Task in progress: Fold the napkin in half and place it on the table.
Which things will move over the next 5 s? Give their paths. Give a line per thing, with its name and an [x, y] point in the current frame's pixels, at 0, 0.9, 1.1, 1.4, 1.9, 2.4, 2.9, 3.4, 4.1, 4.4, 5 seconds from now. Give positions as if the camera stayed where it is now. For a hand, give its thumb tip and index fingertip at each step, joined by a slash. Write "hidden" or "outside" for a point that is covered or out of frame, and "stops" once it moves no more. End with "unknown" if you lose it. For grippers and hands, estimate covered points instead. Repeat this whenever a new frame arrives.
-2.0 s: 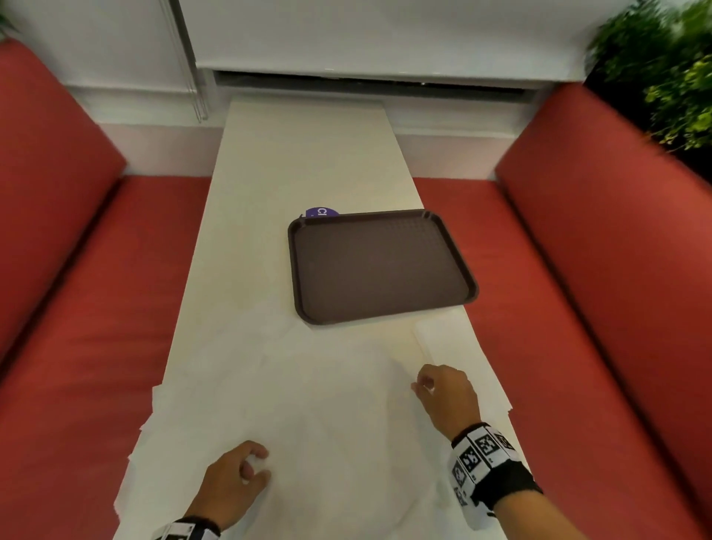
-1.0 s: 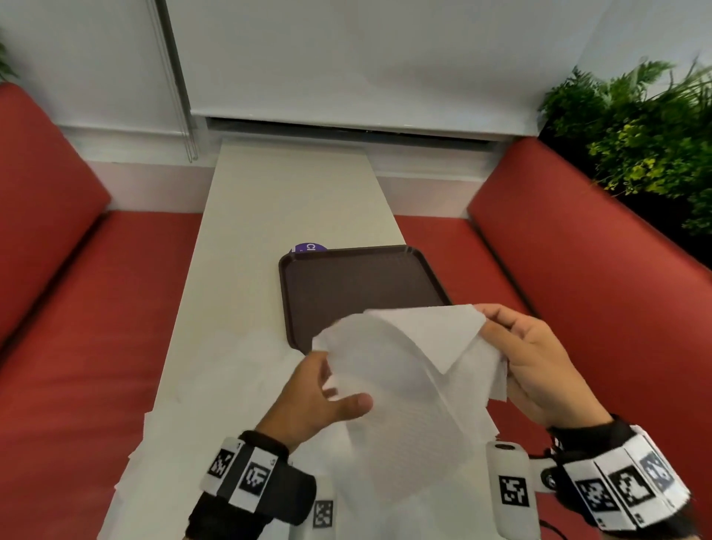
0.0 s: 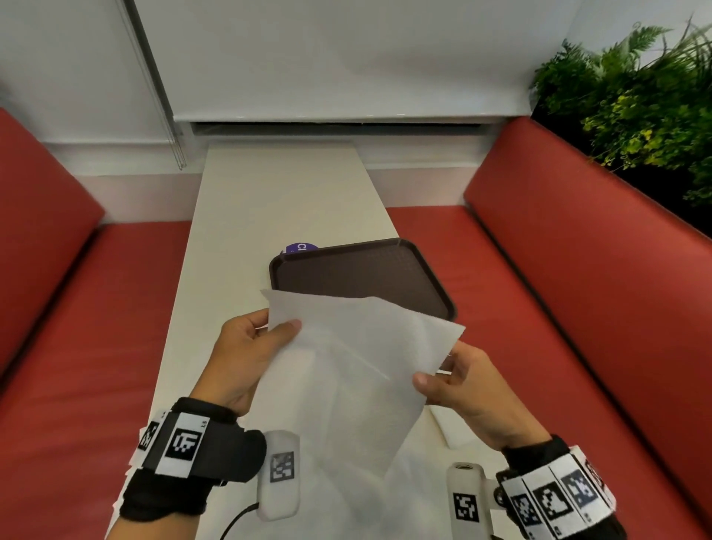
white paper napkin: [354, 373] [360, 360] [367, 377] [394, 376] [451, 382] [454, 388] stops
white paper napkin: hidden hidden hidden hidden hidden hidden hidden [363, 429] [400, 354] [386, 372] [366, 358]
left hand: [296, 320]/[303, 310] [293, 342]/[305, 330] [279, 334]/[294, 343] [343, 354]/[343, 345] [410, 345]/[422, 336] [400, 355]/[418, 338] [249, 539]/[260, 515] outside/[232, 531] [324, 374]/[342, 357] [337, 367]/[344, 344] [300, 350]/[302, 328]
right hand: [417, 377]/[406, 339] [424, 339]/[406, 326] [438, 348]/[433, 348] [450, 371]/[451, 370] [484, 409]/[486, 398] [479, 414]/[485, 397] [373, 445]/[392, 412] [390, 385]/[392, 399] [440, 303]/[419, 289] [444, 335]/[422, 322] [432, 347]/[425, 331]

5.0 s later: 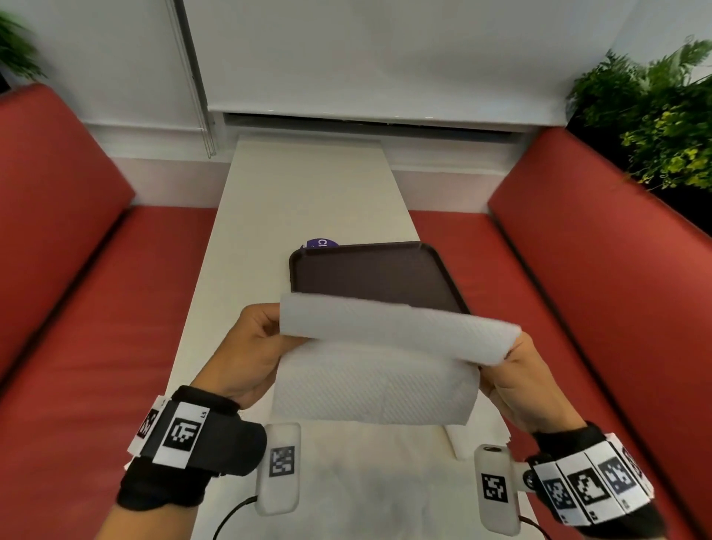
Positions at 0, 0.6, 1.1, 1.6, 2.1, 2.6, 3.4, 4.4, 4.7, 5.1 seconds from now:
white paper napkin: [387, 359] [418, 382] [466, 391] [461, 408] stops
white paper napkin: hidden hidden hidden hidden hidden hidden [382, 417] [393, 381] [389, 393] [407, 411]
left hand: [324, 344]/[326, 323] [371, 374]/[367, 356] [441, 340]/[445, 341] [428, 350]/[435, 342] [254, 507]/[261, 490] [249, 527]/[253, 483] [326, 404]/[337, 400] [330, 360]/[345, 350] [313, 345]/[332, 358] [362, 379]/[368, 375]
right hand: [455, 354]/[448, 337] [482, 384]/[475, 374] [500, 428]/[506, 422] [491, 424]/[490, 418] [370, 447]/[388, 420] [360, 461]/[367, 434] [425, 364]/[404, 351] [461, 382]/[436, 363] [463, 358]/[452, 373] [457, 422]/[461, 409]

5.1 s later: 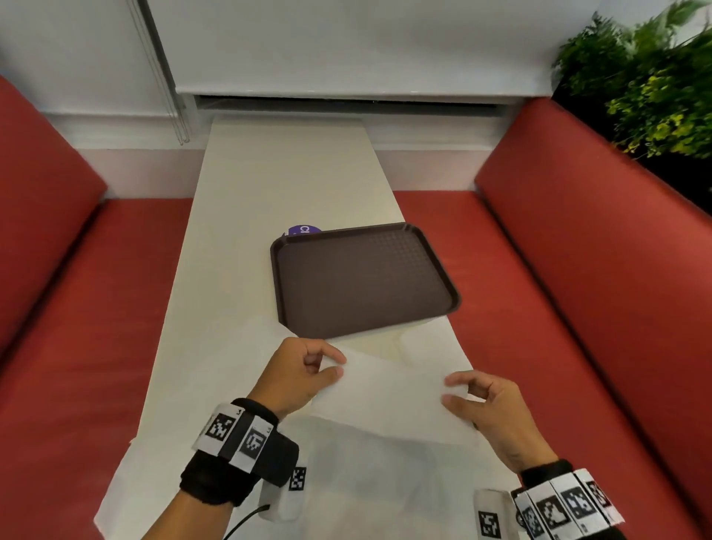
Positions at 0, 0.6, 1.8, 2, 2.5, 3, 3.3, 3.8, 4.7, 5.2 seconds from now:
white paper napkin: [392, 399] [455, 372] [447, 372] [447, 372] [447, 372] [447, 372] [447, 372] [447, 372] [447, 372] hidden
white paper napkin: hidden hidden hidden hidden hidden [378, 452] [410, 344] [387, 347] [421, 358] [454, 373]
left hand: [345, 369]/[350, 365] [416, 330]/[442, 326] [256, 513]/[248, 452] [256, 511]/[247, 450] [256, 509]/[248, 448] [255, 514]/[249, 452] [266, 501]/[272, 446] [349, 345]/[364, 327] [326, 304]/[351, 319] [418, 325]/[427, 326]
right hand: [443, 406]/[447, 393] [479, 412]/[479, 399] [382, 395]/[393, 387] [381, 407]/[390, 399] [395, 406]/[419, 400] [401, 392]/[413, 409] [425, 320]/[415, 312] [448, 286]/[421, 283] [496, 334]/[492, 354] [488, 406]/[492, 400]

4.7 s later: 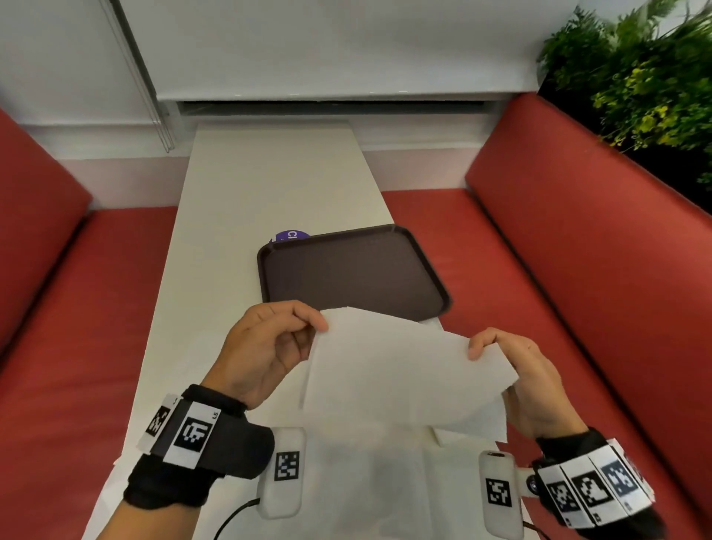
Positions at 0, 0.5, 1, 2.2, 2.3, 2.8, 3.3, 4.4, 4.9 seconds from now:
white paper napkin: [403, 371] [445, 378] [438, 358] stops
white paper napkin: hidden hidden hidden outside outside outside [12, 523] [221, 408] [360, 387]
left hand: [305, 317]/[328, 334] [407, 330]/[416, 331] [414, 347]/[420, 330] outside outside outside outside [136, 409]/[143, 395] [314, 380]/[319, 376]
right hand: [480, 341]/[476, 363] [480, 411]/[483, 405] [468, 406]/[467, 393] outside outside outside [35, 355]/[41, 365] [298, 349]/[279, 361] [426, 410]/[425, 403]

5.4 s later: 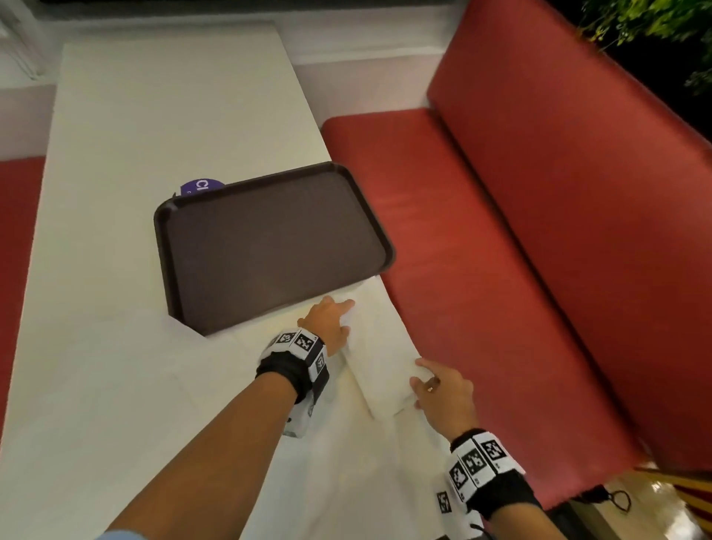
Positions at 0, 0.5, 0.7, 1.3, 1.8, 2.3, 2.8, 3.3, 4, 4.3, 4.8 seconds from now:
white paper napkin: hidden hidden hidden outside outside outside outside outside [70, 410] [286, 387] [382, 349]
left hand: [345, 323]/[351, 301] [136, 507]/[143, 503] outside outside outside outside outside outside outside [243, 365]/[247, 364] [344, 320]/[349, 298]
right hand: [412, 380]/[410, 362] [268, 458]/[269, 428] [173, 532]/[158, 495] outside outside outside outside [130, 335]/[130, 320] [226, 333]/[212, 348] [363, 413]/[364, 404] [417, 385]/[422, 360]

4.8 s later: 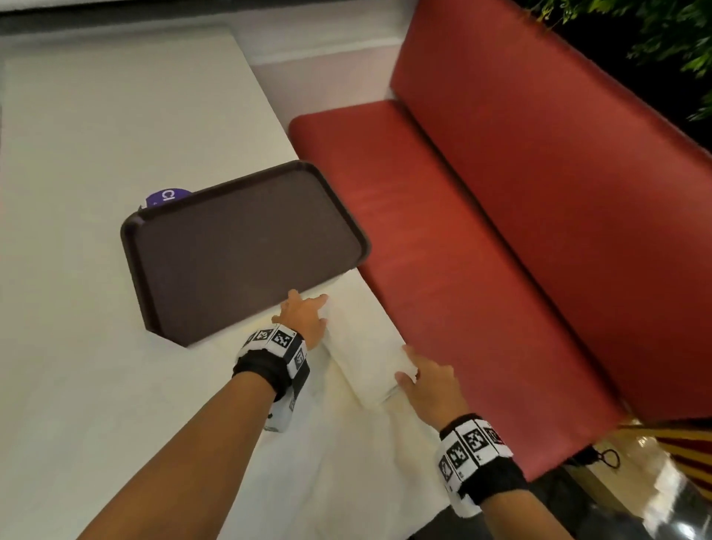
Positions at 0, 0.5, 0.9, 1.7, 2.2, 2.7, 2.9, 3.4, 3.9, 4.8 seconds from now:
white paper napkin: [363, 340] [344, 374] [344, 374] [344, 374] [344, 374] [344, 374] [344, 374] hidden hidden hidden
white paper napkin: hidden [265, 528] outside [179, 450] [228, 355] [270, 358] [316, 369] [363, 349] [382, 335] [382, 335]
left hand: [323, 316]/[327, 295] outside outside [44, 455]/[65, 430] [50, 411]/[84, 369] [103, 380]/[107, 388] [220, 376]/[217, 369] [328, 306]/[345, 291] [192, 487]/[201, 476] [109, 502]/[59, 415]
right hand: [400, 370]/[404, 347] [242, 487]/[233, 413] [173, 520]/[191, 497] [58, 387]/[79, 328] [219, 400]/[232, 351] [315, 347]/[309, 357] [364, 367]/[363, 365] [398, 369]/[394, 357] [282, 428]/[302, 374] [188, 380]/[178, 385]

